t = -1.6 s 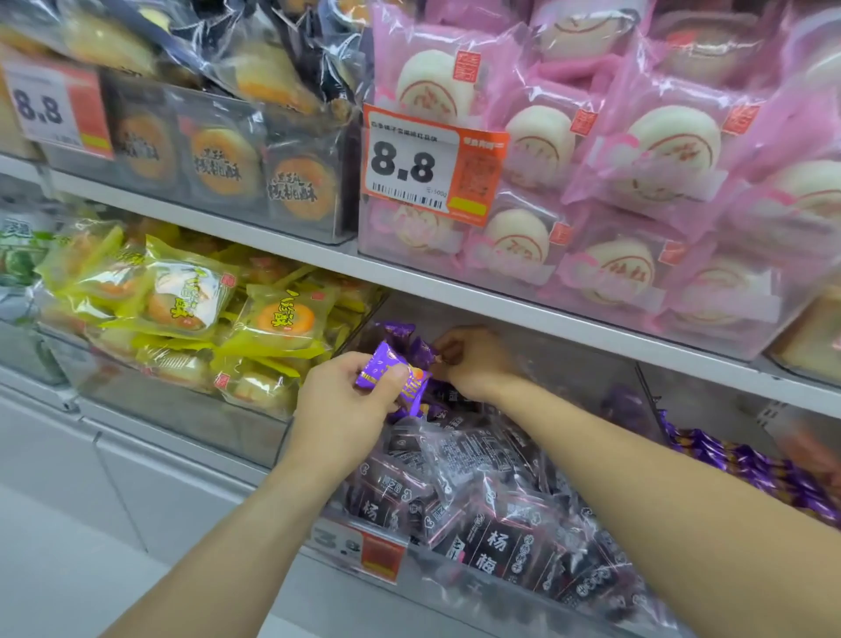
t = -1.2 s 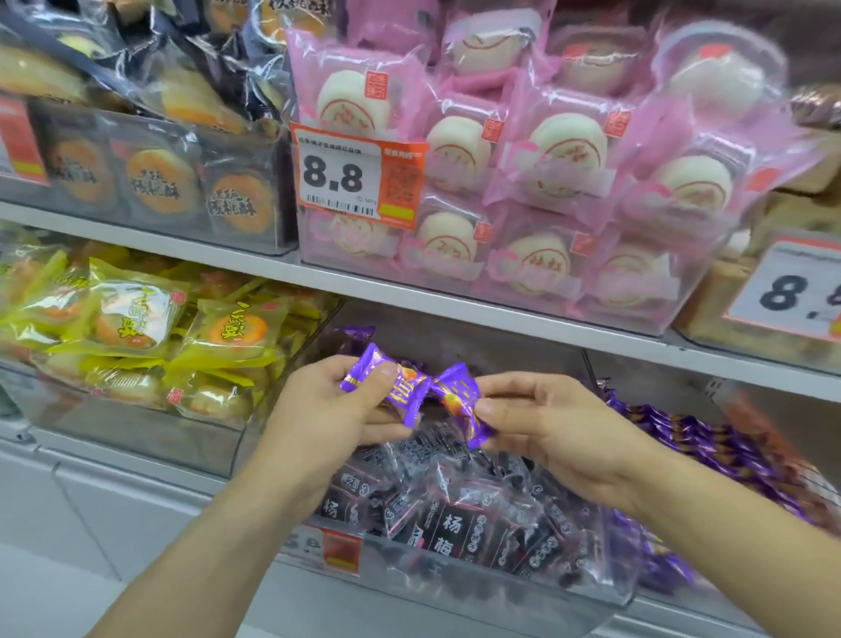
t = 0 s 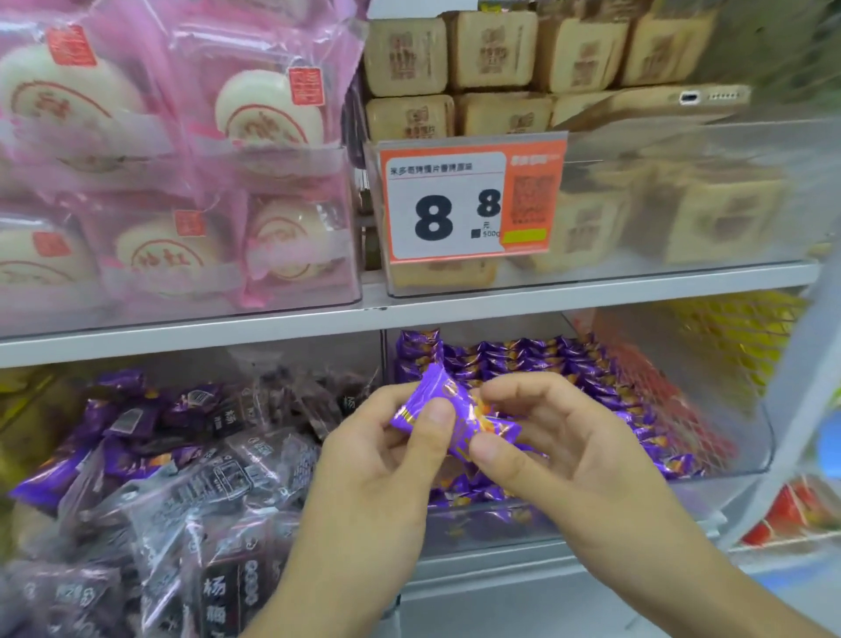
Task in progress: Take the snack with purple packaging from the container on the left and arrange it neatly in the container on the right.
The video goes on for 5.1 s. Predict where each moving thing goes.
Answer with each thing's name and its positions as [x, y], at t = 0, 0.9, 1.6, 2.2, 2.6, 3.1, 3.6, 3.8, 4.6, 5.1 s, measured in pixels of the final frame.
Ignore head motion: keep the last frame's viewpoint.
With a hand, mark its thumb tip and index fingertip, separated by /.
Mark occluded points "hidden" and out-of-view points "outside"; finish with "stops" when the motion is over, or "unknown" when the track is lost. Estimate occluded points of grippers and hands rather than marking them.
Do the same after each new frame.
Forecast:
purple snack packet: [436, 403] [487, 343] [461, 345] [455, 351] [459, 353] hidden hidden hidden hidden hidden
purple snack packet: [489, 424] [499, 340] [465, 337] [453, 342] [453, 339] hidden hidden hidden hidden hidden
purple snack packet: [195, 401] [195, 401] [195, 401] [195, 401] [195, 401] [195, 401] [195, 401] [184, 400] [35, 475] [52, 462]
purple snack packet: hidden hidden hidden hidden hidden hidden hidden hidden [130, 387] [169, 427]
left hand: [456, 391]/[474, 400] [403, 434]/[383, 398] [400, 432]/[387, 416] [404, 423]/[387, 415] [401, 430]/[388, 417] [300, 457]/[293, 447] [134, 475]/[115, 445] [126, 470]/[106, 446] [23, 470]/[25, 488] [33, 459]/[57, 462]
right hand: [470, 454]/[478, 406] [485, 365]/[488, 328] [465, 352]/[469, 323] [466, 346]/[464, 337] [472, 338]/[471, 320] [335, 468]/[342, 459] [174, 411]/[173, 380] [185, 399]/[171, 391] [126, 397]/[141, 374] [185, 414]/[174, 417]

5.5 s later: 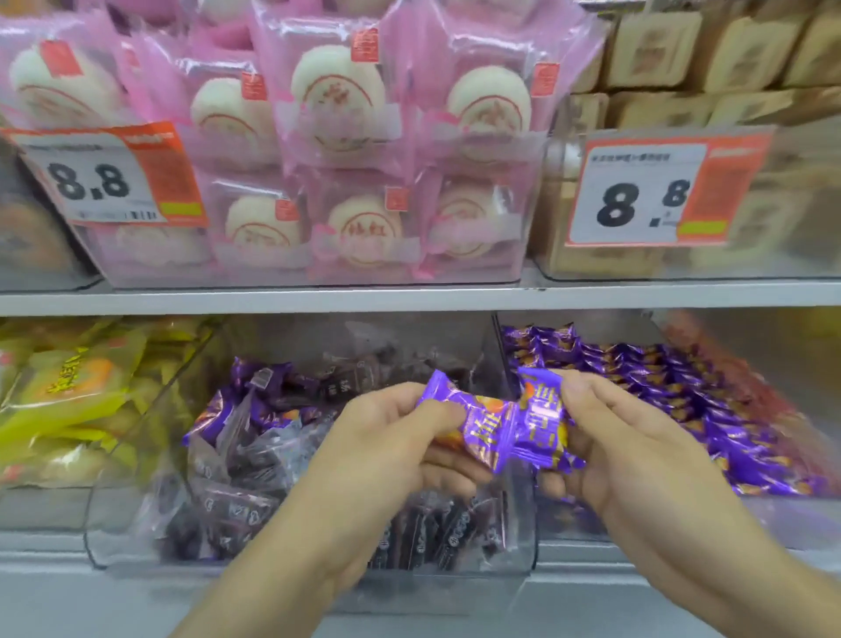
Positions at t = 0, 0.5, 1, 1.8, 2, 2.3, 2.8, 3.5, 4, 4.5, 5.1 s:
purple snack packet: [467, 418] [584, 411] [610, 416] [604, 398] [614, 404] [612, 409] [617, 413] [571, 364] [572, 363] [568, 367] [564, 373]
purple snack packet: [541, 418] [651, 413] [671, 430] [628, 393] [635, 396] [628, 405] [635, 414] [574, 357] [575, 356] [569, 359] [565, 362]
left hand: [462, 413]/[486, 426] [593, 408]/[609, 406] [624, 402]/[636, 409] [572, 369]/[623, 390] [598, 355]/[641, 394] [592, 371]/[624, 391] [614, 388]/[595, 366] [528, 407]/[513, 381] stops
right hand: [558, 386]/[513, 398] [675, 373]/[616, 399] [674, 390]/[642, 375] [671, 393]/[642, 397] [669, 392]/[651, 401] [646, 415]/[631, 387] [616, 455]/[607, 396] [563, 377]/[571, 344] [576, 373]/[573, 352] [564, 370]/[572, 360] [572, 371]/[558, 358]

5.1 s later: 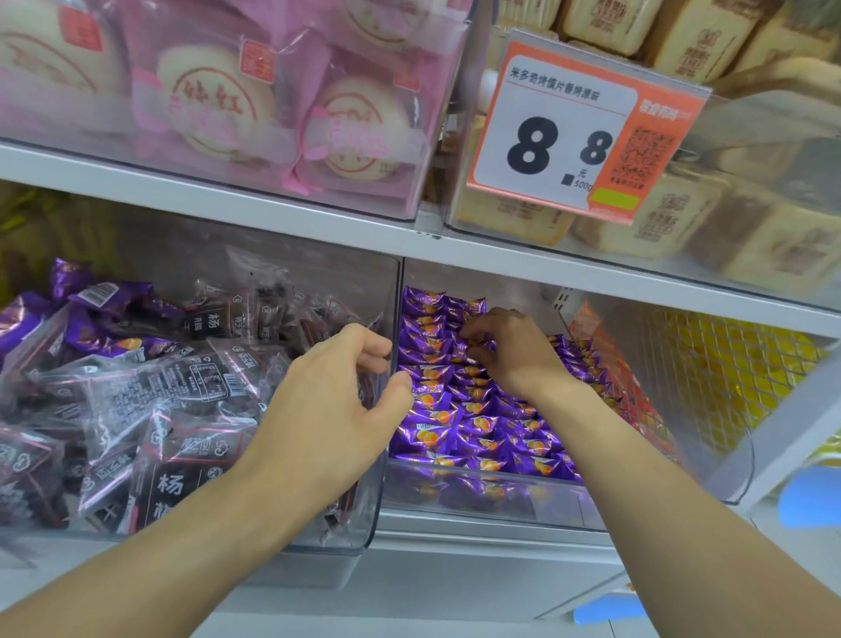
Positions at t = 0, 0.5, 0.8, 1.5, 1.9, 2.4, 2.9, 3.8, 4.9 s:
purple snack packet: [109, 297] [109, 297] [109, 297] [109, 297] [95, 301] [64, 261] [272, 396] [446, 361] [448, 354]
purple snack packet: [70, 278] [70, 278] [70, 278] [70, 278] [44, 293] [80, 295] [290, 460] [552, 381] [551, 360]
left hand: [409, 375]/[397, 348] [393, 362]/[388, 346] [175, 339]/[174, 320] [40, 343]/outside [64, 342]/[29, 283] outside [241, 370]/[253, 396] [474, 336]/[453, 343] [490, 364]/[476, 311]
right hand: [473, 347]/[463, 331] [461, 328]/[461, 323] [265, 378]/[266, 355] [83, 308]/[77, 275] [9, 285]/[27, 277] [76, 266]/[54, 245] [249, 495]/[311, 422] [549, 441]/[537, 366] [591, 419]/[565, 357]

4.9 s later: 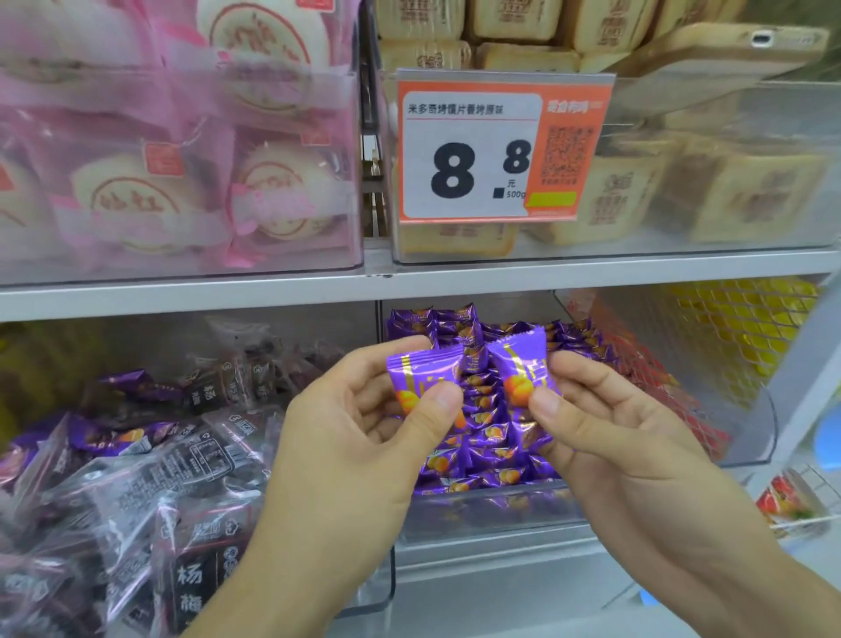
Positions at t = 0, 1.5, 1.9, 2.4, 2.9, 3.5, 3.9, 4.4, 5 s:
purple snack packet: [427, 388] [483, 421] [514, 372] [479, 375] [475, 380] [470, 386] hidden hidden hidden
purple snack packet: [524, 376] [524, 428] [535, 366] [483, 364] [475, 366] [463, 366] hidden hidden hidden
purple snack packet: [138, 387] [138, 387] [138, 387] [138, 387] [138, 387] [138, 387] [138, 387] [138, 387] [17, 389]
left hand: [462, 398]/[444, 340] [471, 404]/[493, 403] [419, 398]/[402, 357] [401, 414]/[387, 374] [400, 409]/[386, 374] [359, 422]/[346, 386] [92, 518]/[57, 475] [62, 494]/[89, 430] [4, 415]/outside
right hand: [569, 439]/[544, 365] [501, 462]/[486, 389] [514, 404]/[511, 356] [476, 390]/[467, 351] [472, 378]/[473, 357] [480, 355]/[477, 346] [120, 475]/[105, 458] [128, 371]/[117, 347] [67, 373]/[39, 363]

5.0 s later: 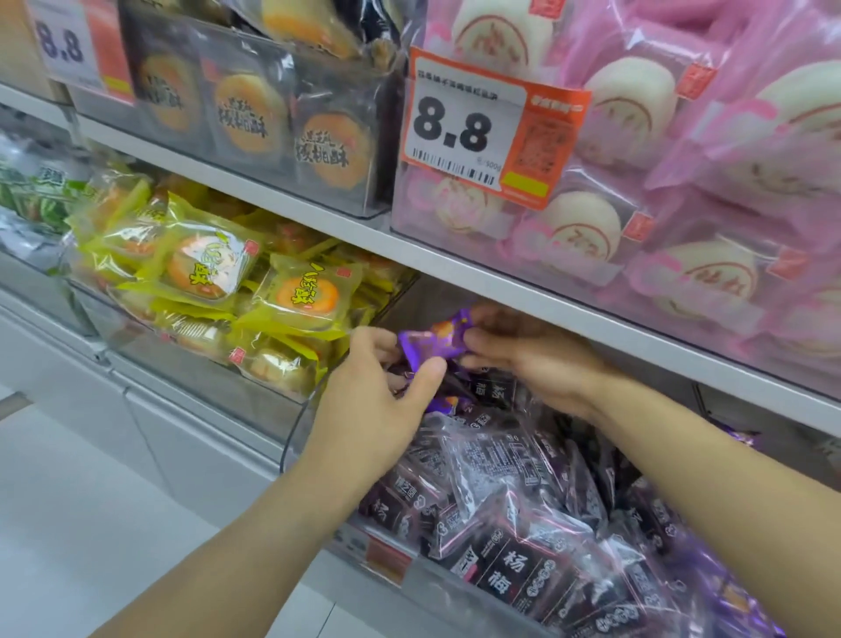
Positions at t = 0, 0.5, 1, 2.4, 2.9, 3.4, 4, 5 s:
purple snack packet: [436, 339] [417, 367] [515, 411] outside outside outside [781, 548] [769, 538]
purple snack packet: hidden [457, 364] [591, 450] outside outside outside [777, 562] [763, 553]
left hand: [444, 361]/[406, 342] [426, 368]/[425, 362] [528, 412]/[519, 394] outside outside outside [801, 590]/[741, 525] [803, 591]/[742, 523]
right hand: [462, 342]/[460, 329] [460, 364]/[461, 374] [635, 460]/[616, 454] outside outside outside [775, 590]/[775, 525] [776, 549]/[782, 542]

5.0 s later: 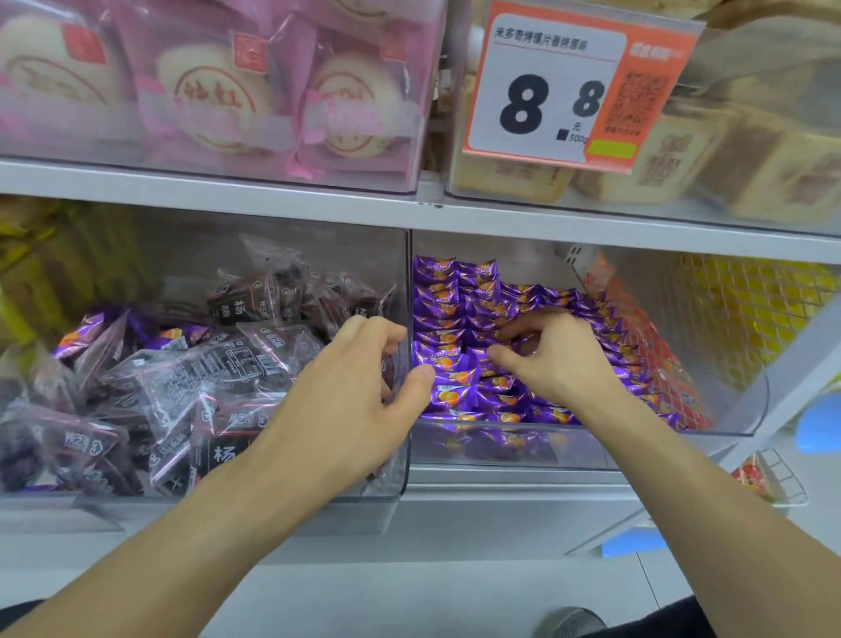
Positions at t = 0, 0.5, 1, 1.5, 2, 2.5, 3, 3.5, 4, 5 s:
purple snack packet: [81, 335] [81, 335] [81, 335] [69, 344] outside outside outside [301, 353] [475, 369] [478, 363]
purple snack packet: hidden hidden hidden hidden hidden [95, 332] [78, 294] [396, 332] [535, 337] [534, 354]
left hand: [433, 367]/[416, 335] [382, 358]/[384, 337] [104, 405]/[108, 364] [106, 402]/[123, 355] outside outside outside [283, 340]/[291, 372] [469, 372]/[472, 327] [470, 330]/[484, 336]
right hand: [491, 345]/[500, 338] [513, 325]/[505, 322] [151, 334]/[143, 330] [70, 339]/[82, 322] outside/[21, 333] [87, 324]/[87, 310] [115, 294]/[126, 312] [427, 336]/[397, 355] [561, 339]/[521, 356] [562, 348]/[516, 353]

